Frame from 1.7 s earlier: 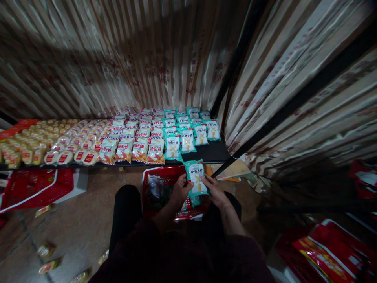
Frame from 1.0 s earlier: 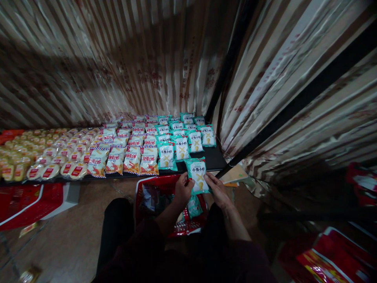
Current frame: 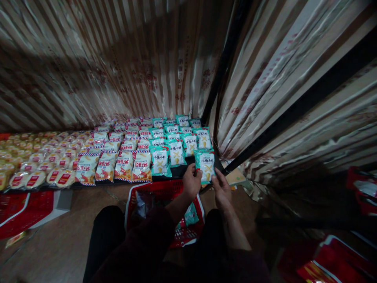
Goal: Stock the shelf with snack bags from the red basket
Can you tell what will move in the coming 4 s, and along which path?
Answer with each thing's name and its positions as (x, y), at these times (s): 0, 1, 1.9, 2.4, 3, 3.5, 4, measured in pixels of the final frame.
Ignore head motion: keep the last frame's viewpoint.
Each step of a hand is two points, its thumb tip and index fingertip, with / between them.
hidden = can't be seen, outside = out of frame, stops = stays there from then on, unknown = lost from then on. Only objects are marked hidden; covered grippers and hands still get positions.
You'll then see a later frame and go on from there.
teal and white snack bag: (206, 166) (213, 153) (210, 146) stops
left hand: (203, 171)/(198, 164) (208, 158)/(203, 151) (213, 156)/(207, 147) (214, 156)/(206, 149) (215, 158)/(211, 149) (213, 160)/(208, 152) unknown
right hand: (212, 176)/(214, 168) (213, 165)/(219, 158) (210, 162)/(216, 152) (211, 162)/(214, 153) stops

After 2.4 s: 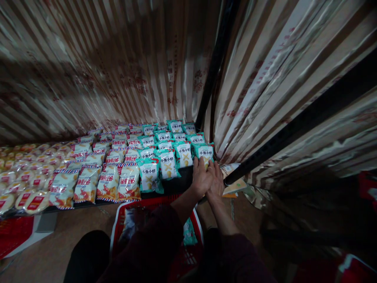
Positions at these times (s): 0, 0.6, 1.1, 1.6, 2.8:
right hand: (207, 172)/(209, 161) (207, 171)/(210, 160) (207, 170)/(208, 158) (206, 172)/(208, 160) (156, 243)/(152, 236)

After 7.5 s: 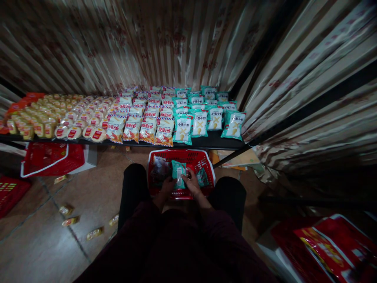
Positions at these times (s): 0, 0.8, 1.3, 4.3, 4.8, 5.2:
teal and white snack bag: (179, 174) (183, 173) (183, 173) (179, 174) (184, 174) (195, 168)
left hand: (180, 178)/(177, 178) (182, 185)/(181, 180) (178, 178)/(177, 177) (175, 170)/(176, 174) (179, 172)/(180, 176) unknown

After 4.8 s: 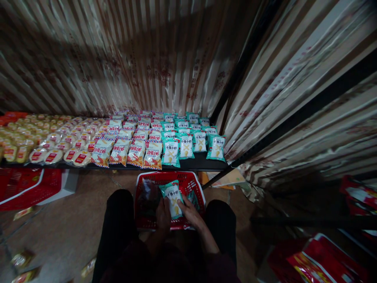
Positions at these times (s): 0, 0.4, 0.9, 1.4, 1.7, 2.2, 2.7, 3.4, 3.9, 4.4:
teal and white snack bag: (173, 199) (183, 192) (189, 189) (198, 178) (203, 173) (211, 165) (217, 159) (224, 151) stops
right hand: (178, 199)/(175, 194) (189, 194)/(187, 187) (195, 190)/(196, 180) (204, 183)/(205, 175) (210, 178)/(211, 170) (218, 171)/(219, 164) (221, 169)/(227, 162) (222, 163)/(230, 156) (221, 163)/(229, 155) (221, 162)/(229, 153)

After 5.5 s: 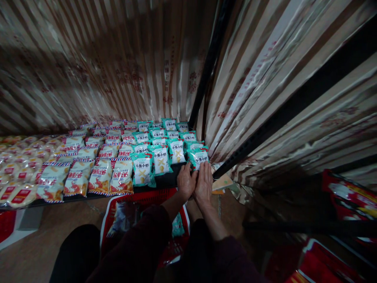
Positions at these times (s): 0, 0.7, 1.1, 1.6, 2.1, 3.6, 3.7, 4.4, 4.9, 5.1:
teal and white snack bag: (200, 160) (200, 162) (201, 161) (201, 161) (201, 161) (197, 169) (197, 169) (197, 161) (202, 157) (202, 156)
left hand: (195, 171)/(191, 163) (194, 173)/(192, 165) (196, 173)/(193, 165) (195, 174)/(193, 165) (196, 172)/(193, 163) (167, 201)/(173, 198) (165, 203)/(170, 200) (199, 174)/(196, 163) (197, 168)/(198, 159) (199, 168)/(198, 158)
right hand: (197, 175)/(204, 163) (193, 186)/(200, 174) (194, 184)/(202, 172) (196, 180)/(204, 168) (196, 182)/(204, 170) (166, 210)/(168, 193) (165, 212)/(165, 195) (199, 170)/(203, 157) (198, 165)/(206, 154) (199, 164)/(207, 154)

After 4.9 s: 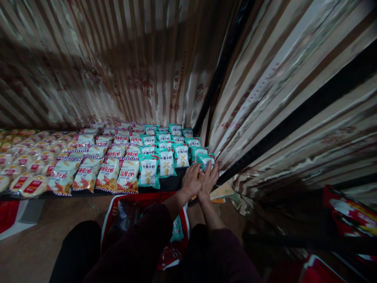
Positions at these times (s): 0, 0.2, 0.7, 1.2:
left hand: (201, 173)/(202, 165) (203, 174)/(202, 164) (202, 176)/(200, 167) (201, 181)/(198, 171)

